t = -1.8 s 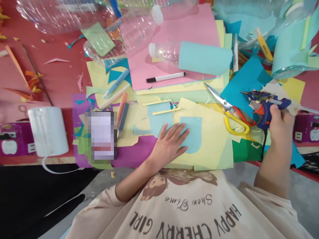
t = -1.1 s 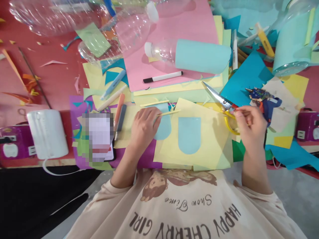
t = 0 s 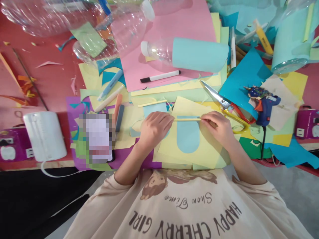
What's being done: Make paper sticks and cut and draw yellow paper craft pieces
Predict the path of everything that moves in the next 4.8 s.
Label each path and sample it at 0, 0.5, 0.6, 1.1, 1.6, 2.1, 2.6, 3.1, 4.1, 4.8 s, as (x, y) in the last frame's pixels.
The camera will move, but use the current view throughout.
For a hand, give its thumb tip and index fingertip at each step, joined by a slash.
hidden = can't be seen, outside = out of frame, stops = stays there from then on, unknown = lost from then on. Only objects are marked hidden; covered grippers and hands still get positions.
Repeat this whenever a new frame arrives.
yellow rolled paper stick: (186, 119) (186, 117) (187, 118) (187, 117) (187, 117) (187, 116) (187, 117) (187, 118) (181, 105) (181, 104)
light blue rounded paper piece: (188, 135) (188, 135) (188, 135) (188, 135) (188, 135) (188, 135) (188, 135) (188, 135) (181, 122) (181, 122)
left hand: (172, 120)/(173, 121) (173, 118)/(174, 119) (173, 118)/(173, 119) (173, 118)/(174, 120) (173, 117)/(173, 121) (173, 117)/(173, 119) (173, 117)/(173, 119) (174, 118)/(174, 120) (187, 107)/(185, 105) (184, 106)/(181, 105)
right hand: (203, 120)/(200, 122) (203, 118)/(200, 121) (203, 118)/(199, 121) (203, 118)/(199, 121) (203, 118)/(200, 120) (203, 118)/(200, 121) (203, 118)/(200, 120) (203, 119)/(201, 121) (188, 107)/(189, 103) (189, 106)/(190, 105)

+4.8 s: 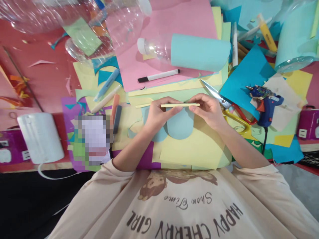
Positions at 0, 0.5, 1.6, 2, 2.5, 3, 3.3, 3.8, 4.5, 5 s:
yellow rolled paper stick: (180, 105) (181, 106) (183, 104) (183, 104) (182, 104) (180, 103) (137, 93) (156, 110) (137, 101) (135, 102)
light blue rounded paper piece: (180, 123) (182, 124) (184, 122) (184, 123) (183, 123) (181, 124) (150, 118) (158, 130) (143, 120) (137, 122)
light blue paper piece with yellow stick: (159, 133) (159, 133) (159, 133) (159, 133) (159, 133) (159, 133) (159, 133) (159, 133) (137, 98) (131, 100)
left hand: (183, 107)/(181, 106) (183, 108)/(185, 104) (180, 105)/(183, 101) (180, 104)/(181, 102) (180, 103)/(181, 101) (177, 102)/(178, 100) (131, 94)/(133, 93) (154, 112)/(155, 104) (138, 100)/(140, 92) (170, 117)/(172, 107)
right hand: (189, 107)/(190, 106) (190, 106)/(191, 107) (192, 104)/(189, 104) (191, 104)/(188, 103) (196, 103)/(189, 101) (203, 103)/(195, 105) (217, 103)/(213, 107) (217, 121)/(217, 120) (233, 119)/(231, 133) (215, 118)/(214, 118)

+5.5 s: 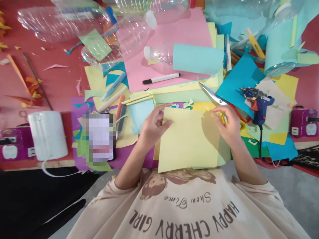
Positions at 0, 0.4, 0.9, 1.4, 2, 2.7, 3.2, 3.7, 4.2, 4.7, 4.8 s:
pale yellow paper sheet: (189, 139) (181, 129) (185, 131) (185, 134) (186, 138) stops
left hand: (173, 121)/(168, 107) (154, 113)/(147, 98) (188, 140)/(191, 125) (189, 136)/(184, 120) (180, 137)/(185, 123) (181, 137)/(182, 119) (181, 137)/(180, 117) (182, 137)/(179, 116) (182, 136)/(179, 116) (182, 136)/(180, 116) (182, 135)/(182, 117)
right hand: (214, 114)/(214, 113) (227, 113)/(226, 123) (189, 112)/(185, 99) (190, 117)/(185, 108) (193, 132)/(184, 122) (192, 134)/(184, 123) (191, 133)/(185, 123) (191, 133)/(184, 122) (191, 132)/(186, 118) (191, 132)/(188, 116) (191, 132)/(190, 116)

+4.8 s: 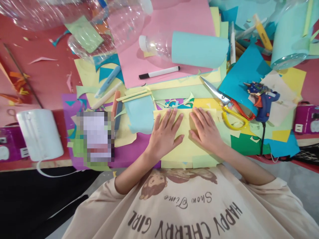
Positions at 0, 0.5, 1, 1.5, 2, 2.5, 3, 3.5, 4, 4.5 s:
pale yellow paper sheet: (186, 135) (186, 135) (186, 135) (187, 135) (186, 135) (183, 134) (185, 133) (185, 133) (187, 133) (187, 126)
left hand: (182, 133)/(182, 114) (184, 133)/(185, 114) (186, 132)/(189, 115) (184, 131)/(188, 116) (184, 130)/(186, 117) (167, 129)/(167, 110) (165, 130)/(165, 112) (164, 131)/(162, 115) (174, 125)/(175, 111) (165, 107)/(167, 107)
right hand: (191, 130)/(190, 113) (191, 131)/(193, 113) (189, 130)/(189, 115) (199, 126)/(200, 111) (191, 122)/(183, 110) (194, 122)/(190, 109) (210, 122)/(211, 107) (210, 123)/(215, 107) (211, 114)/(206, 107) (232, 111)/(231, 111)

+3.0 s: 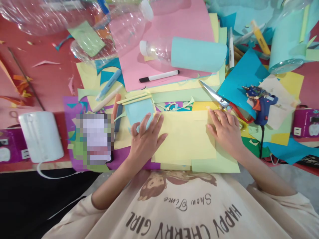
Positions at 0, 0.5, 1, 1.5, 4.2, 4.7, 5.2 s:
pale yellow paper sheet: (184, 136) (184, 136) (186, 136) (186, 128) (169, 44) (167, 54) (167, 54)
scissors with yellow and red handles: (224, 104) (224, 104) (224, 104) (225, 105) (208, 132) stops
left hand: (164, 133)/(165, 115) (164, 133)/(162, 117) (173, 128)/(175, 114) (164, 110)/(167, 110) (154, 97)/(155, 97) (155, 99)/(158, 93) (156, 99)/(159, 94)
right hand: (209, 125)/(210, 110) (210, 126)/(214, 110) (210, 117)/(205, 110) (231, 115)/(229, 114) (212, 143)/(206, 143) (212, 142)/(205, 143) (211, 142)/(203, 143)

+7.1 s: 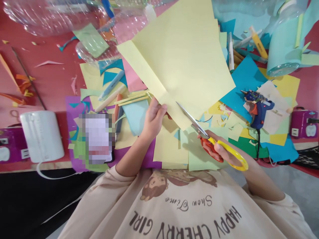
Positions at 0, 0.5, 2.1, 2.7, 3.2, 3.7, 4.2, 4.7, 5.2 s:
pale yellow paper sheet: (179, 63) (180, 63) (189, 72) (183, 76) (186, 80) (188, 82) (189, 82) (191, 83) (193, 84)
left hand: (167, 104)/(168, 95) (166, 103)/(167, 96) (171, 109)/(172, 100) (167, 107)/(167, 102) (169, 108)/(170, 100) (171, 109)/(172, 102) (171, 109)/(171, 101) (168, 107)/(170, 111) (171, 110)/(175, 109)

